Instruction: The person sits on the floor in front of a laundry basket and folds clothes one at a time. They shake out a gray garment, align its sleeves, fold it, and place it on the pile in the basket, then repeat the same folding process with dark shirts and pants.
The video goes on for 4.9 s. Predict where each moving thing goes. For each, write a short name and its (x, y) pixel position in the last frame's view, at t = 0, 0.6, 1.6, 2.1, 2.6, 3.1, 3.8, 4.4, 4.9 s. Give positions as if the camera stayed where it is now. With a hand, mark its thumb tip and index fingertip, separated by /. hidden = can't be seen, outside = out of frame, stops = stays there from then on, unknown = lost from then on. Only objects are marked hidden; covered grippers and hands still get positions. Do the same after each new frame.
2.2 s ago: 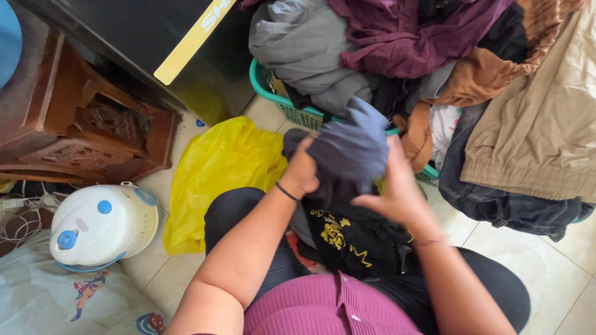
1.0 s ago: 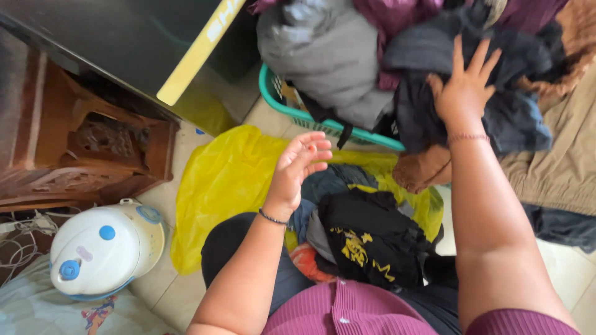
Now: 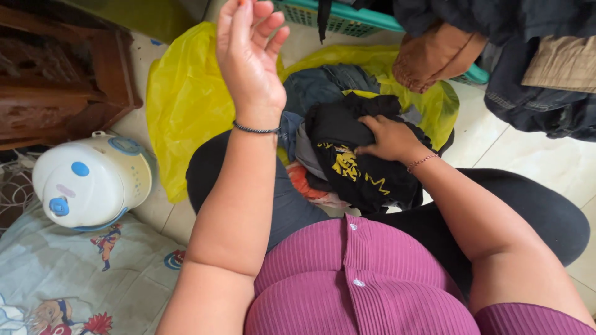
black T-shirt with yellow print: (361, 154) (381, 138) (496, 114) (509, 49) (443, 69) (441, 66) (417, 99) (410, 103) (410, 100)
left hand: (242, 10)/outside (202, 20)/(210, 12) (443, 147)/(445, 141) (317, 51)/(338, 38) (356, 51)/(369, 38) outside (438, 79)/(450, 73) (407, 53)/(417, 68) (408, 57)/(408, 63)
right hand: (354, 153)/(355, 117) (389, 113)/(388, 97) outside outside outside outside (452, 84)/(463, 61) (431, 88)/(449, 38) (432, 92)/(449, 43)

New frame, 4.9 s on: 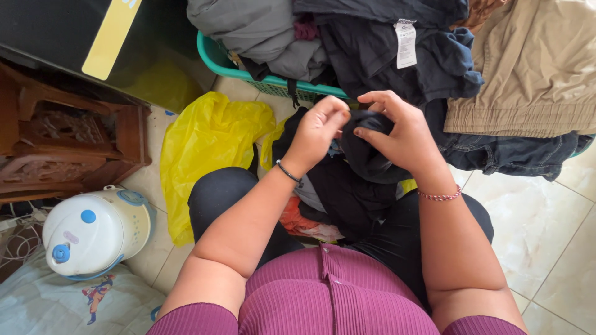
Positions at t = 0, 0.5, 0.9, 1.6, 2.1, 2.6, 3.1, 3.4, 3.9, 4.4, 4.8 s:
black T-shirt with yellow print: (368, 149) (358, 127) (347, 139) (363, 125) (359, 133) (354, 137) (353, 139) (351, 133) (350, 136) (355, 133) (350, 136)
left hand: (345, 113)/(347, 117) (294, 84)/(294, 90) (311, 96)/(308, 97) (339, 119)/(344, 107) (349, 148)/(342, 126) (342, 126)/(346, 119) (346, 131)/(351, 118) (348, 123)/(355, 112) (339, 128)/(345, 113) (346, 157)/(345, 123) (336, 139)/(348, 126)
right hand: (359, 134)/(361, 101) (422, 111)/(429, 101) (383, 134)/(388, 122) (387, 114)/(376, 103) (375, 112)/(368, 114) (352, 142)/(355, 118) (352, 138)/(349, 126) (350, 149)/(353, 120) (350, 148)/(353, 126) (364, 133)/(358, 121) (369, 146)/(378, 112)

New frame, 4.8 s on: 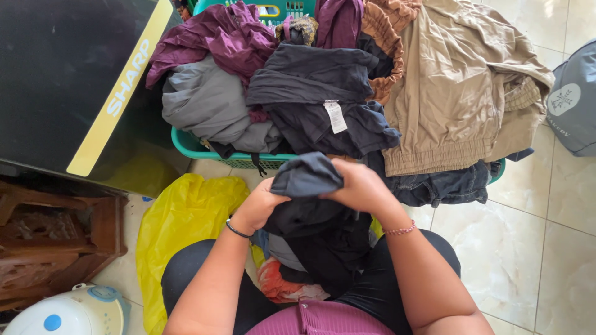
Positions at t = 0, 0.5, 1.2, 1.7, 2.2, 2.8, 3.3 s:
black T-shirt with yellow print: (305, 191) (289, 191) (309, 190) (311, 187) (302, 186) (297, 207) (319, 195)
left hand: (294, 195)/(303, 183) (287, 178)/(295, 172) (314, 204)/(316, 183) (290, 183)/(295, 168) (280, 174)/(286, 165) (290, 192)/(296, 190) (314, 208)/(299, 193)
right hand: (321, 196)/(322, 168) (303, 206)/(305, 180) (331, 181)/(336, 190) (353, 175)/(353, 164) (328, 184)/(330, 155) (316, 199)/(311, 195) (322, 173)/(315, 177)

